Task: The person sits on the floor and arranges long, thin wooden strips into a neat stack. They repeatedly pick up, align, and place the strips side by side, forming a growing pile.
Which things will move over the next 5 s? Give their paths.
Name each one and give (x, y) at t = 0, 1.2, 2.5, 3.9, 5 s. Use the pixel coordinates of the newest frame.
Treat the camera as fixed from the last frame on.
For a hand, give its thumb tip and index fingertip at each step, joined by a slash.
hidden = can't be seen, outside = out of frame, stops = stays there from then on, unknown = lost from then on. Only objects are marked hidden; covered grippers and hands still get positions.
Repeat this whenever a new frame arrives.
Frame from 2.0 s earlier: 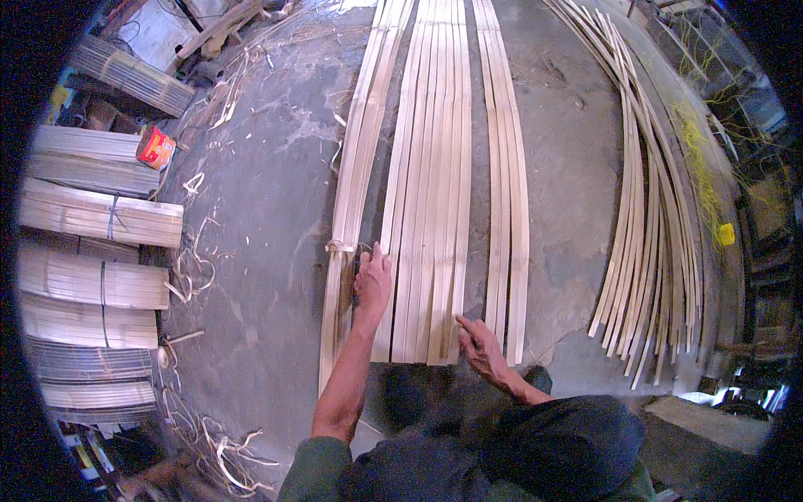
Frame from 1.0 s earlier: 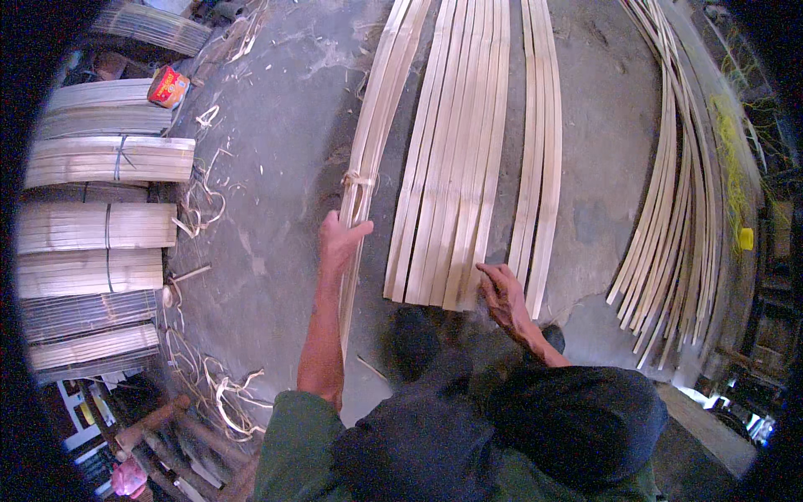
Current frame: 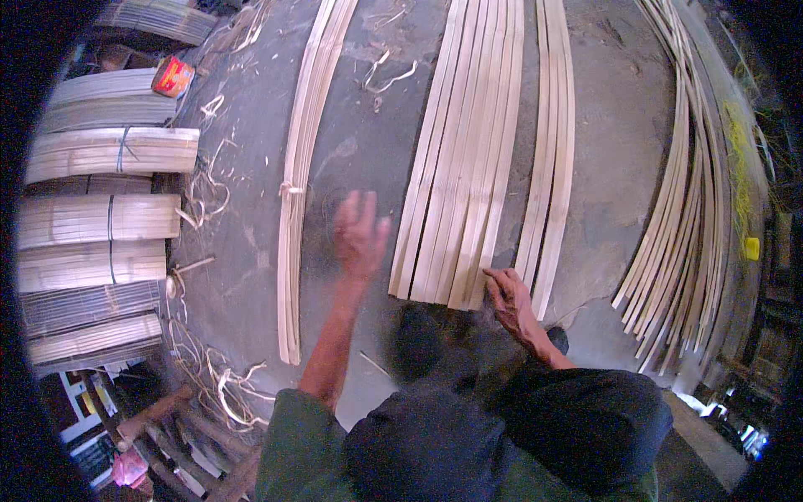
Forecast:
long pale wooden strip: (568, 141) (567, 179) (424, 98) (413, 139) (425, 112)
long pale wooden strip: (562, 141) (562, 141) (562, 141) (560, 151) (561, 163)
left hand: (380, 222)/(361, 192) (429, 232)/(414, 205) (415, 160)/(403, 151) (405, 194)/(389, 176) (413, 201)/(398, 179)
right hand: (492, 285)/(487, 271) (540, 267)/(554, 245) (516, 280)/(507, 280) (550, 269)/(548, 264) (547, 266)/(545, 261)

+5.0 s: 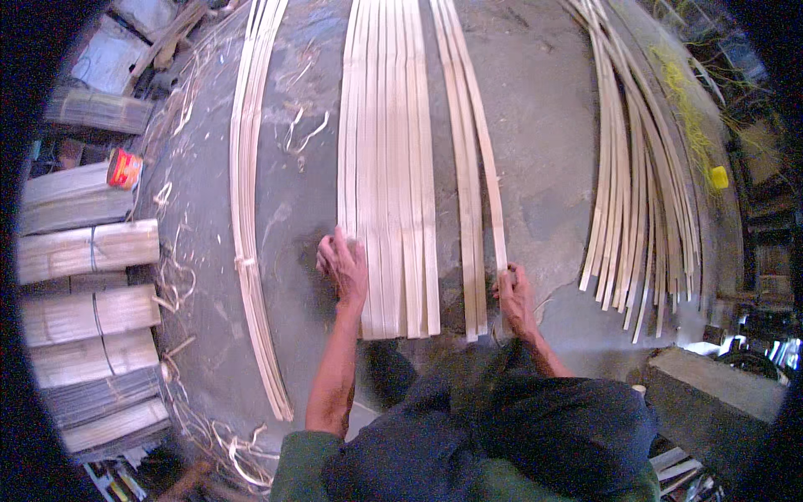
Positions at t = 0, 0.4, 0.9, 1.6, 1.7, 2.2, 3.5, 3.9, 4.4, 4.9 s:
long pale wooden strip: (491, 169) (480, 144) (342, 150) (328, 166) (326, 170) (326, 185) (315, 171) stops
long pale wooden strip: (474, 171) (474, 171) (474, 171) (474, 171) (474, 171) (474, 171) (324, 152) (312, 163) (316, 173) (311, 183)
left hand: (358, 245)/(339, 227) (488, 228)/(467, 202) (348, 222)/(331, 205) (340, 233)/(327, 218) (338, 234)/(325, 220) (337, 239)/(330, 221) (335, 205)/(324, 195) (321, 223)/(311, 211) (328, 231)/(315, 218) (327, 238)/(319, 221)
right hand: (503, 273)/(502, 268) (483, 280)/(478, 269) (455, 303)/(449, 293) (478, 284)/(472, 276) (482, 283)/(475, 275) (496, 276)/(497, 263) (466, 295)/(461, 295) (465, 296)/(460, 297) (483, 283)/(479, 281) (479, 290)/(481, 273)

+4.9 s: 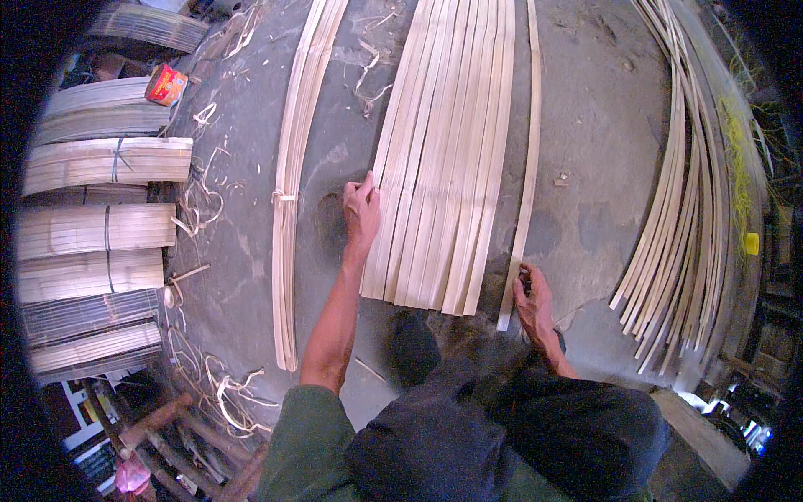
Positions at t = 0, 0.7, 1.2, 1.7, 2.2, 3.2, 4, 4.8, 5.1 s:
long pale wooden strip: (384, 131) (392, 111) stops
long pale wooden strip: (533, 143) (539, 156) (472, 114) (382, 110) (375, 123) (373, 149) (374, 148) (379, 130) (382, 104)
left hand: (373, 192)/(369, 173) (372, 186)/(357, 170) (474, 179)/(472, 181) (369, 178)/(357, 164) (371, 177)/(359, 162) (382, 202)/(358, 178) (380, 201)/(360, 194) (372, 197)/(365, 195) (371, 187)/(371, 186)
right hand: (516, 281)/(522, 265) (527, 275)/(526, 270) (496, 266)/(486, 255) (491, 284)/(486, 278) (494, 286)/(490, 280) (491, 286)/(487, 280) (593, 221)/(586, 213) (391, 242)/(391, 238) (367, 230)/(370, 240)

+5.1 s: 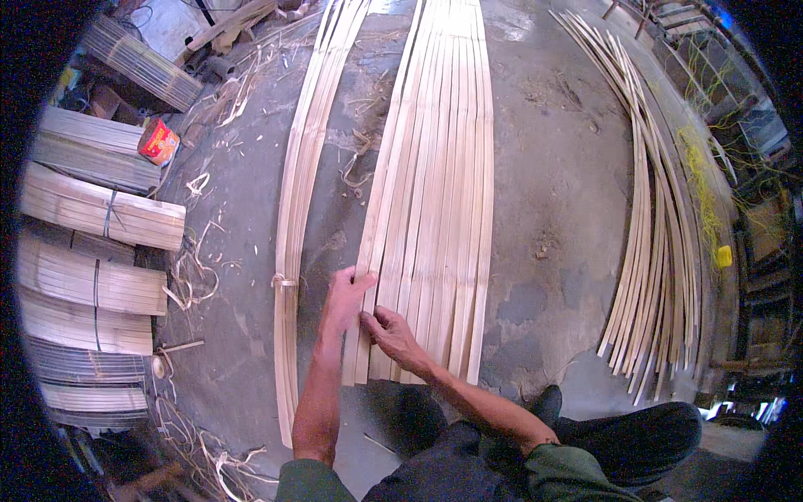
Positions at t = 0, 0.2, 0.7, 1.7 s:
long pale wooden strip: (375, 192) (360, 198) (381, 201) (376, 219)
left hand: (369, 273)/(367, 272) (354, 264)/(347, 256) (366, 275)/(358, 263) (372, 284)/(362, 269)
right hand: (368, 314)/(369, 323) (378, 312)/(375, 317) (440, 308)/(434, 314) (442, 313)/(443, 324)

